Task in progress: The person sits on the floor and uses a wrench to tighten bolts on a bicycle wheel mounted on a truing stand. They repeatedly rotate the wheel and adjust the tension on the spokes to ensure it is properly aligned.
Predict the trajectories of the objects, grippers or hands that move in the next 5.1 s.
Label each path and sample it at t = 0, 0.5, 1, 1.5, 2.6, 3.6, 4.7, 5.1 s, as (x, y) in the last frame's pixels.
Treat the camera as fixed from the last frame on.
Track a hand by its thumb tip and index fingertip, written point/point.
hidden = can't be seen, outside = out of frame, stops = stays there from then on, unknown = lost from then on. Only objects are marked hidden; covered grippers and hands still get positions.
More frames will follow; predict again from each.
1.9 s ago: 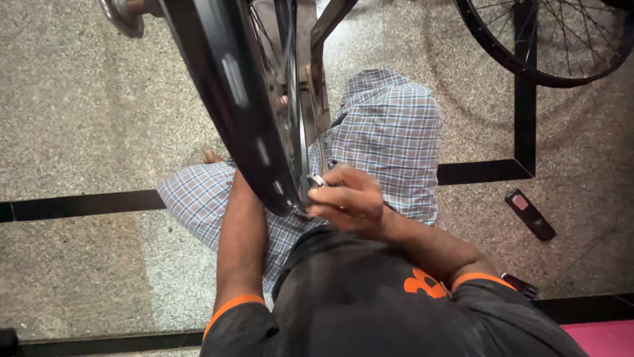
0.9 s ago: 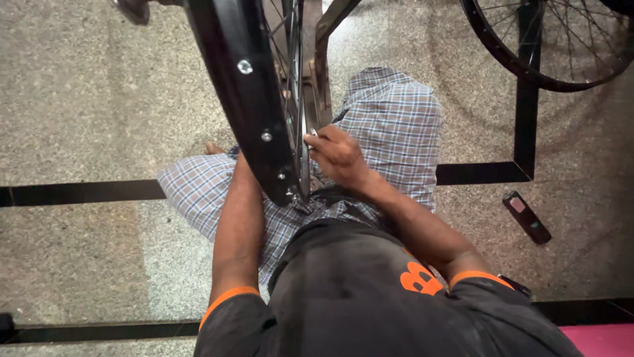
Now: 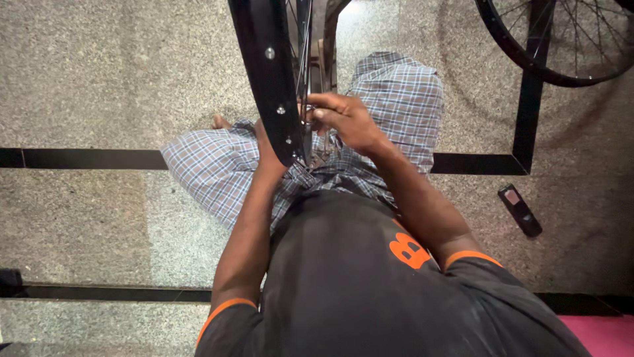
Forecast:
black spoked bicycle wheel: (275, 69) (292, 66) (285, 67) (276, 72) (281, 73) (288, 71) (282, 54) (273, 55)
small round metal spoke wrench: (313, 114) (319, 117) (324, 120) (313, 101) (318, 121) (316, 98) (315, 149) (319, 134)
left hand: (303, 115)/(302, 111) (304, 119)/(313, 117) (319, 116)/(306, 113) (299, 108)/(298, 107) (321, 121)/(305, 120) (313, 105)/(311, 104) (307, 127)/(313, 125) (321, 128)/(315, 108)
right hand: (316, 113)/(304, 100) (317, 118)/(310, 108) (325, 127)/(320, 106) (315, 104)/(312, 91) (320, 125)/(313, 114) (312, 106)/(314, 93) (321, 159)/(320, 152) (317, 144)/(311, 137)

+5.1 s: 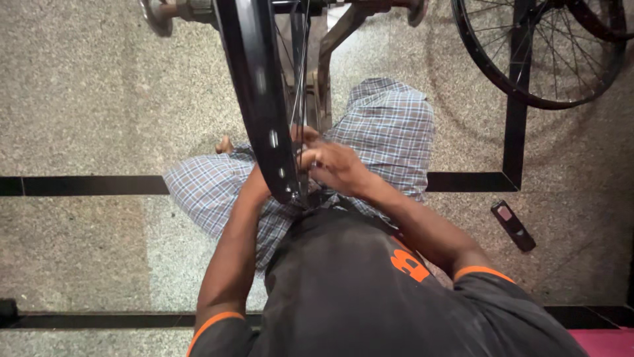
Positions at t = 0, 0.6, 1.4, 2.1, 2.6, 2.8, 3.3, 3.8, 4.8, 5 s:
black spoked bicycle wheel: (267, 87) (281, 91) (283, 86) (289, 50) (293, 74) (289, 72) (282, 79) (284, 85) (300, 83) (297, 83)
small round metal spoke wrench: (314, 162) (324, 152) (326, 118) (318, 115) (323, 127) (322, 131) (315, 175) (327, 146) (342, 105) (345, 97)
left hand: (316, 157)/(310, 136) (299, 107)/(307, 105) (314, 122)/(302, 125) (313, 120)/(310, 118) (327, 124)/(317, 125) (326, 127)/(306, 129) (298, 169)/(313, 168) (321, 137)/(314, 128) (317, 136)/(310, 121) (306, 119)/(297, 106)
right hand: (312, 172)/(306, 165) (316, 159)/(315, 140) (328, 119)/(323, 108) (316, 119)/(314, 110) (326, 134)/(316, 117) (326, 135)/(321, 121) (321, 185)/(305, 164) (318, 147)/(310, 131) (315, 143)/(313, 131) (316, 125)/(309, 111)

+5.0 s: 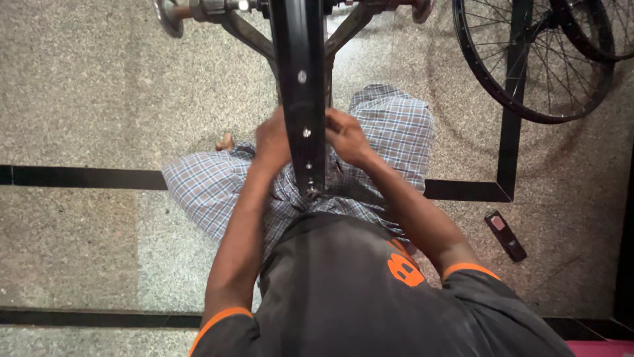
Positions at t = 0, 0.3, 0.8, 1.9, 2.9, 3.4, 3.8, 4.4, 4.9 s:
black spoked bicycle wheel: (302, 87) (292, 84) (294, 77) (274, 84) (281, 88) stops
left hand: (309, 123)/(300, 110) (255, 72)/(247, 55) (246, 63)/(259, 17) (289, 142)/(287, 132) (297, 140)/(294, 133) (299, 140)/(296, 134) (300, 139)/(295, 131) (302, 137)/(295, 128) (300, 135)/(295, 126)
right hand: (318, 130)/(312, 115) (353, 99)/(350, 90) (313, 111)/(325, 100) (310, 103)/(324, 101) (308, 103)/(324, 99) (308, 101)/(321, 95) stops

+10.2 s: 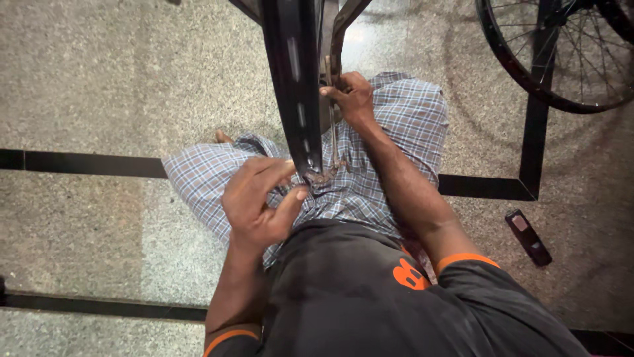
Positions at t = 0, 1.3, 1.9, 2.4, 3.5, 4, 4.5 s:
black spoked bicycle wheel: (296, 79) (297, 57) (309, 53) (326, 43) (325, 28) (326, 34) (315, 67)
left hand: (304, 183)/(289, 167) (312, 109)/(311, 104) (330, 126)/(323, 126) (323, 124)/(323, 135) (318, 97)/(307, 71) (317, 106)/(312, 79) (321, 110)/(315, 97)
right hand: (321, 91)/(333, 84) (320, 112)/(322, 112) (328, 139)/(324, 133) (335, 155)/(336, 152) (337, 124)/(333, 116) (339, 99)/(333, 86) (328, 111)/(318, 106)

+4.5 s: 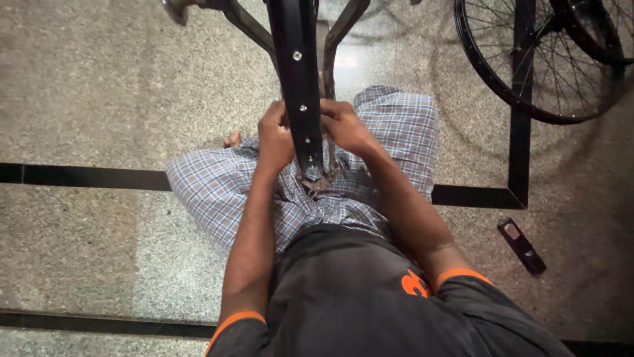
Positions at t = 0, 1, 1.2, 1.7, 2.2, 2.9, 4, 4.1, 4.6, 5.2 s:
black spoked bicycle wheel: (300, 77) (317, 41) (313, 40) (326, 49) (324, 38) (330, 42) (320, 28) (326, 27) (314, 29) (316, 25)
small round metal spoke wrench: hidden hidden hidden (301, 121) (297, 114) (298, 126) (297, 166) (301, 170) (297, 145) (296, 147)
left hand: (306, 116)/(301, 104) (306, 122)/(311, 121) (300, 123)/(305, 117) (301, 114)/(302, 108) (295, 112)/(293, 108) (295, 119)/(298, 122) (289, 159)/(293, 163) (293, 166)/(295, 168) (313, 145)/(303, 133) (305, 157)/(311, 141)
right hand: (314, 118)/(304, 114) (308, 135)/(309, 127) (305, 128)/(302, 121) (305, 125)/(301, 119) (308, 122)/(302, 108) (310, 135)/(311, 131) (306, 184)/(305, 171) (309, 192)/(306, 178) (308, 172)/(302, 161) (313, 171)/(307, 161)

